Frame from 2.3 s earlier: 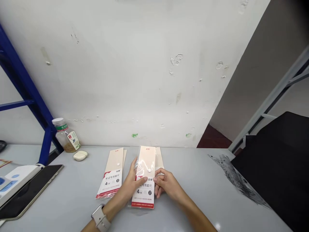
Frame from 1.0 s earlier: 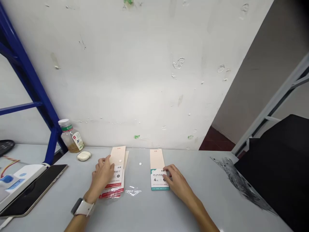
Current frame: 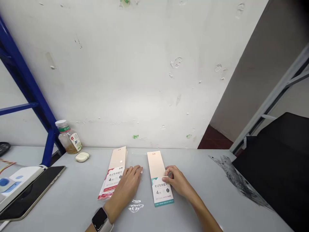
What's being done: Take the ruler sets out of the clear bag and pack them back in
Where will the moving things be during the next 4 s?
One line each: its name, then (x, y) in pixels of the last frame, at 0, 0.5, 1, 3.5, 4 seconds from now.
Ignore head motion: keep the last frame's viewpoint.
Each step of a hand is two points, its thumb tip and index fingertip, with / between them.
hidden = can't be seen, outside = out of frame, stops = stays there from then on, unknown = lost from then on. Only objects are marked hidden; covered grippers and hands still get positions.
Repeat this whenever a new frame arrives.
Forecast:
teal-label ruler set: (159, 179) (158, 184) (148, 187) hidden (148, 168)
red-label ruler set: (114, 172) (114, 172) (114, 172) (114, 172) (144, 190)
clear plastic bag: (139, 186) (138, 189) (138, 194) hidden (149, 172)
clear plastic bag: (113, 176) (113, 176) (113, 176) (113, 176) (147, 192)
left hand: (138, 175)/(144, 170) (141, 174)/(143, 178) (144, 179)/(146, 184) unknown
right hand: (164, 178)/(167, 179) (161, 180)/(162, 172) (153, 184)/(154, 175) (154, 176)/(153, 176) (160, 172)/(158, 168)

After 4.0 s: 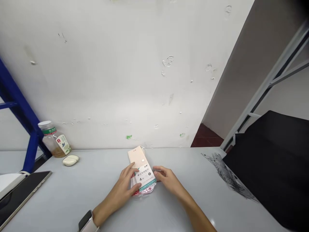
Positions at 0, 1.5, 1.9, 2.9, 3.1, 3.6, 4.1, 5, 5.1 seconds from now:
left hand: (138, 182)/(139, 174) (129, 172)/(128, 160) (129, 173)/(128, 160) unknown

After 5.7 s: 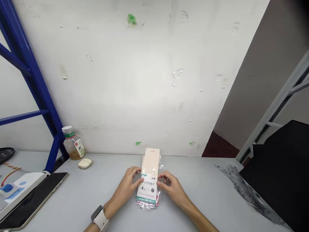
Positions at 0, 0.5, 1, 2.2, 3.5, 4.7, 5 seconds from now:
teal-label ruler set: (150, 176) (156, 180) (173, 176) (174, 195) stops
red-label ruler set: hidden (147, 178) (147, 178) (149, 176) (169, 172) (171, 174) (171, 174)
clear plastic bag: (150, 181) (146, 183) (128, 182) (124, 177) hidden hidden hidden
clear plastic bag: hidden hidden (149, 182) (149, 181) (124, 181) (123, 175) (123, 175)
left hand: (143, 176)/(144, 171) (143, 177)/(140, 163) (128, 168)/(128, 163) (142, 181)/(144, 175) (122, 168)/(125, 165) (144, 196)/(149, 181) (150, 217)/(155, 189)
right hand: (158, 181)/(157, 180) (162, 177)/(165, 183) (175, 169)/(181, 176) (157, 185)/(157, 181) (175, 169)/(178, 178) (169, 185)/(165, 177) (171, 182)/(168, 175)

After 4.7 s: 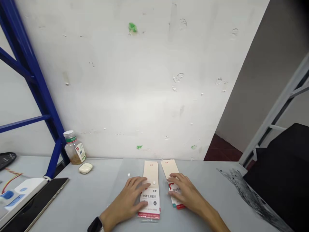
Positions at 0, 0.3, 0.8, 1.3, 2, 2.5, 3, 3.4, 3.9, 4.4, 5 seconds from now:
red-label ruler set: (173, 180) (173, 180) (173, 180) (174, 176) (174, 176) (174, 176) (174, 176) (174, 176) (169, 188) hidden hidden
red-label ruler set: (151, 189) (151, 193) (151, 186) (151, 182) (153, 186) (166, 174) (173, 181) (178, 185) (176, 183) (174, 182) (173, 182)
clear plastic bag: (150, 193) (151, 196) (151, 190) (153, 186) (152, 189) (134, 179) (122, 188) (125, 187) (129, 181) (123, 183) (123, 183)
left hand: (146, 204)/(151, 187) (152, 227)/(157, 197) (147, 205)/(154, 196) (147, 202)/(153, 197) (147, 188)/(145, 182) (130, 176)/(133, 167) (116, 177)/(121, 171) (122, 178)/(123, 176) (133, 182)/(137, 176) (151, 214)/(152, 196) (147, 208)/(150, 195)
right hand: (171, 192)/(167, 183) (173, 189)/(170, 181) (172, 183)/(168, 180) (160, 190)/(159, 186) (159, 186)/(161, 191) (173, 174)/(176, 181) unknown

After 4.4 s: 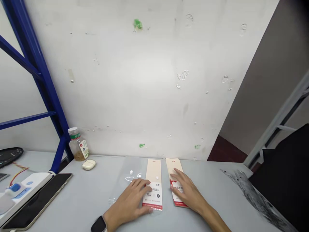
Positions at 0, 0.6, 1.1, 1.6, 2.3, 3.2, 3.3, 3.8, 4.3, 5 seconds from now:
red-label ruler set: (176, 181) (176, 181) (173, 180) (173, 174) (173, 174) (173, 174) (173, 174) hidden hidden hidden
red-label ruler set: (154, 184) (154, 184) (154, 184) (151, 182) (153, 180) (173, 171) (177, 174) (177, 181) (176, 180) (165, 182)
clear plastic bag: (154, 187) (154, 187) (154, 187) (151, 185) (152, 183) (136, 172) (132, 174) (128, 183) (133, 182) (142, 182)
left hand: (153, 213)/(154, 194) (149, 206)/(152, 193) (151, 207)/(151, 190) (154, 208)/(153, 189) (146, 183)/(143, 181) (130, 169)/(131, 159) (126, 168)/(128, 160) (121, 173)/(122, 167) (128, 174)/(127, 170) (134, 183)/(138, 174)
right hand: (173, 187)/(171, 177) (175, 197)/(172, 172) (170, 205)/(166, 182) (160, 195)/(158, 184) (163, 184)/(162, 179) (180, 172)/(181, 178) (183, 172)/(183, 177) (185, 179)/(185, 178) (181, 173)/(179, 177) (172, 188)/(170, 176)

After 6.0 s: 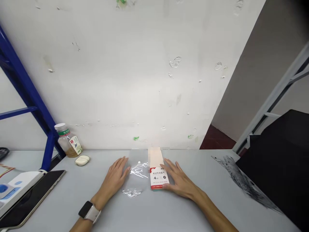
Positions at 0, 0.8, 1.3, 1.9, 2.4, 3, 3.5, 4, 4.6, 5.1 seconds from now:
red-label ruler set: (157, 169) (157, 169) (157, 169) (157, 169) (157, 169) (157, 169) (157, 169) (160, 168) (157, 183) (157, 183)
clear plastic bag: (137, 173) (137, 173) (137, 173) (137, 173) (137, 173) (137, 173) (137, 173) (139, 173) (132, 183) (139, 183)
left hand: (129, 169)/(129, 160) (134, 176)/(133, 161) stops
right hand: (162, 187)/(161, 165) (161, 185)/(159, 165) (160, 184)/(159, 165) (161, 181)/(159, 165) (161, 181)/(159, 165) (161, 181)/(159, 165) (161, 186)/(160, 165) (164, 180)/(164, 171) (161, 176)/(160, 169) (160, 177)/(159, 170)

